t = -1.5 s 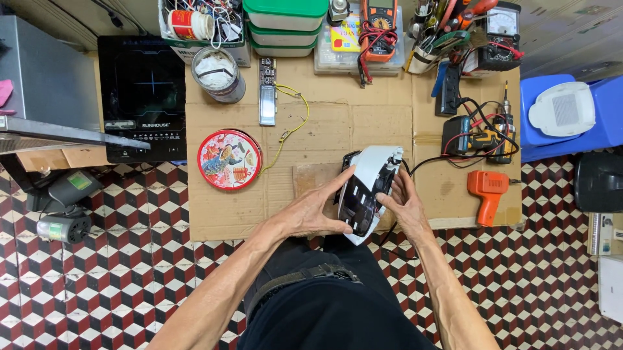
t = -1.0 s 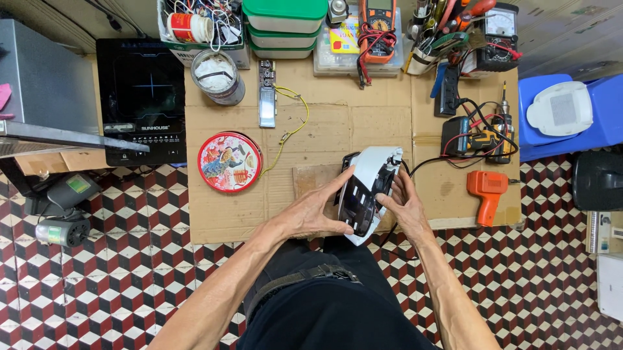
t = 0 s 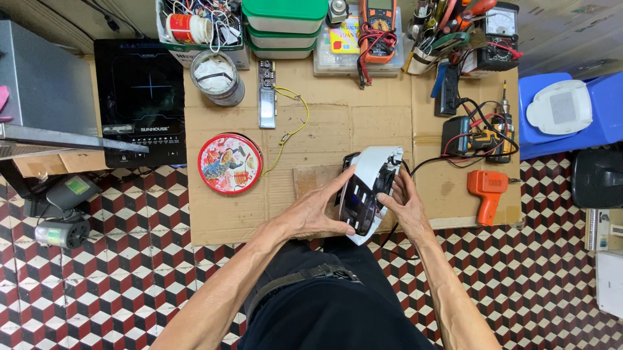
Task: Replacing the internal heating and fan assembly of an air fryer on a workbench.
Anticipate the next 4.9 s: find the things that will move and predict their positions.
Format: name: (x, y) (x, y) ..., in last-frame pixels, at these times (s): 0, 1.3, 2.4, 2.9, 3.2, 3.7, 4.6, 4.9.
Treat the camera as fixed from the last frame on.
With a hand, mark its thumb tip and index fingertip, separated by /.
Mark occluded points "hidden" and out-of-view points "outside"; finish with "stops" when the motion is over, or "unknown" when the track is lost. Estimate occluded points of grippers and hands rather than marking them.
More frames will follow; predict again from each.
black square cooling fan: (386, 180) (377, 182) (381, 183) (382, 183) (383, 183) (381, 183) (379, 183) (368, 185)
left hand: (350, 238)/(353, 164) (343, 161)/(345, 160) (344, 158)/(354, 174) (343, 158)/(354, 175) (344, 158)/(358, 173) (347, 161)/(358, 169) (343, 166)/(350, 157) (344, 159)/(340, 160)

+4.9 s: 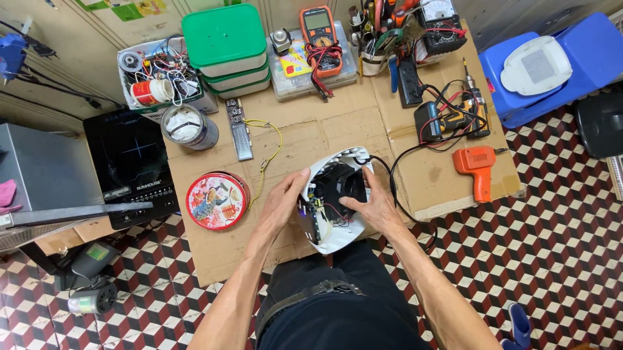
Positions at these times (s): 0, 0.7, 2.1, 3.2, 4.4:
white air fryer housing with black control panel: (336, 200) (322, 205) (351, 199) (378, 201) (355, 201)
black square cooling fan: (342, 190) (328, 196) (362, 185) hidden (365, 191)
left hand: (303, 172)/(306, 173) (281, 188)/(284, 182) (319, 169)/(320, 167) (352, 180)/(363, 168) (331, 174)/(350, 180)
right hand: (341, 202)/(364, 166) (326, 204)/(352, 169) (363, 196)/(381, 165) (389, 199)/(394, 176) (371, 199)/(387, 175)

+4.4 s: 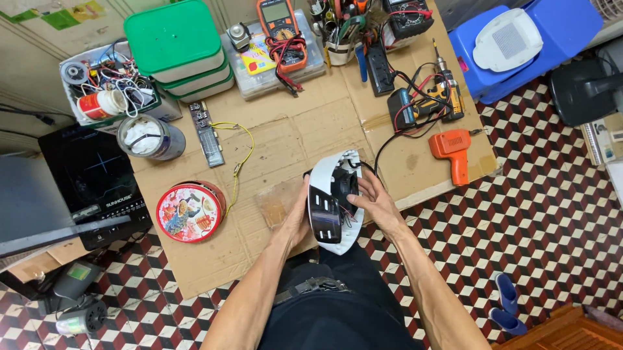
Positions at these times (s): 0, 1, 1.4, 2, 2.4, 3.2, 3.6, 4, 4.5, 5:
white air fryer housing with black control panel: (335, 201) (318, 201) (314, 201) (303, 205) (307, 207) (302, 205) stops
black square cooling fan: (346, 188) (326, 192) (323, 194) (312, 198) (318, 200) stops
left hand: (306, 178)/(328, 180) (289, 194)/(308, 198) (283, 192)/(303, 193) (256, 215)/(278, 208) (257, 220)/(280, 210) (267, 262)/(265, 258) (295, 223)/(286, 218) stops
right hand: (350, 199)/(366, 170) (329, 200)/(352, 167) (323, 202)/(349, 166) (303, 209)/(331, 171) (316, 204)/(331, 174) (373, 198)/(372, 178) (366, 189)/(364, 171) (362, 184)/(361, 170) (358, 184)/(355, 179) (367, 184)/(366, 176)

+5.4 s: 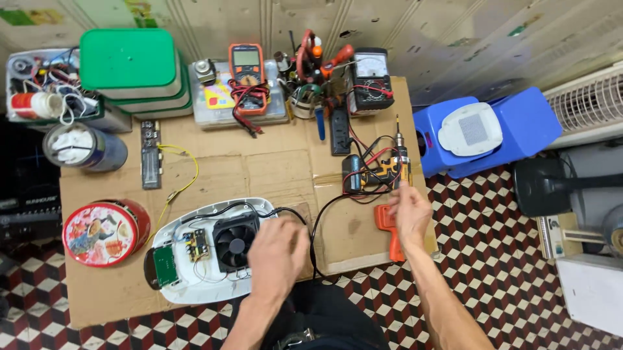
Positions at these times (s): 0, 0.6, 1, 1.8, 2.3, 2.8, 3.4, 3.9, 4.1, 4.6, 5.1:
white air fryer housing with black control panel: (209, 253) (209, 253) (209, 253) (209, 253) (209, 253) (209, 253) (210, 248) (229, 239) (230, 236) (235, 243) (237, 246)
black square cooling fan: (236, 244) (236, 244) (236, 244) (236, 244) (236, 244) (236, 244) (236, 244) (238, 234) (232, 233) (233, 235) (223, 241)
black power cord with plug: (333, 200) (337, 197) (340, 197) (375, 182) (312, 197) stops
left hand: (304, 231)/(295, 224) (341, 165)/(346, 140) (344, 162)/(347, 143) (349, 166)/(348, 148) (362, 172)/(359, 151) (172, 280)/(168, 268) (145, 265)/(149, 253) (150, 223)/(146, 208) (155, 221)/(170, 228) (151, 251)/(171, 252) (180, 254)/(172, 219)
right hand: (403, 183)/(392, 194) (365, 141)/(362, 121) (363, 130)/(358, 122) (368, 122)/(363, 110) (420, 127)/(416, 108) (242, 254)/(238, 240) (191, 271)/(194, 257) (190, 259)/(195, 251) (191, 262)/(198, 254) (192, 272)/(200, 263) (195, 266)/(201, 268)

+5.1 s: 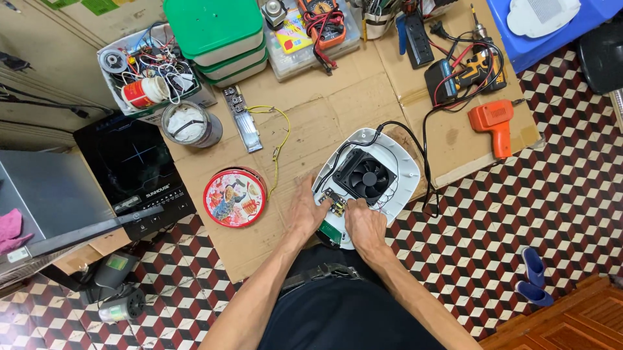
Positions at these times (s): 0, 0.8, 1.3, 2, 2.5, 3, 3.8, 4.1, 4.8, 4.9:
white air fryer housing with black control panel: (365, 187) (369, 187) (369, 189) (364, 192) (363, 188) (363, 190) (378, 188) stops
black square cooling fan: (366, 177) (366, 177) (366, 177) (366, 177) (361, 173) (428, 178) (396, 193) (385, 187) (376, 192) (374, 192)
left hand: (329, 200)/(309, 172) (339, 200)/(318, 177) (338, 200)/(321, 183) (337, 201)/(317, 182) (335, 206)/(315, 181) (326, 190)/(307, 171) (350, 184)/(353, 160) (350, 183)/(356, 162) (341, 185)/(347, 160) (341, 185)/(350, 158)
right hand: (347, 208)/(351, 209) (350, 208)/(352, 211) (348, 205)/(352, 208) (381, 206)/(391, 191) (359, 197)/(379, 153) (455, 182)/(422, 154) (447, 181)/(372, 169) (429, 174)/(380, 164) (420, 180)/(366, 175) (418, 183)/(365, 176)

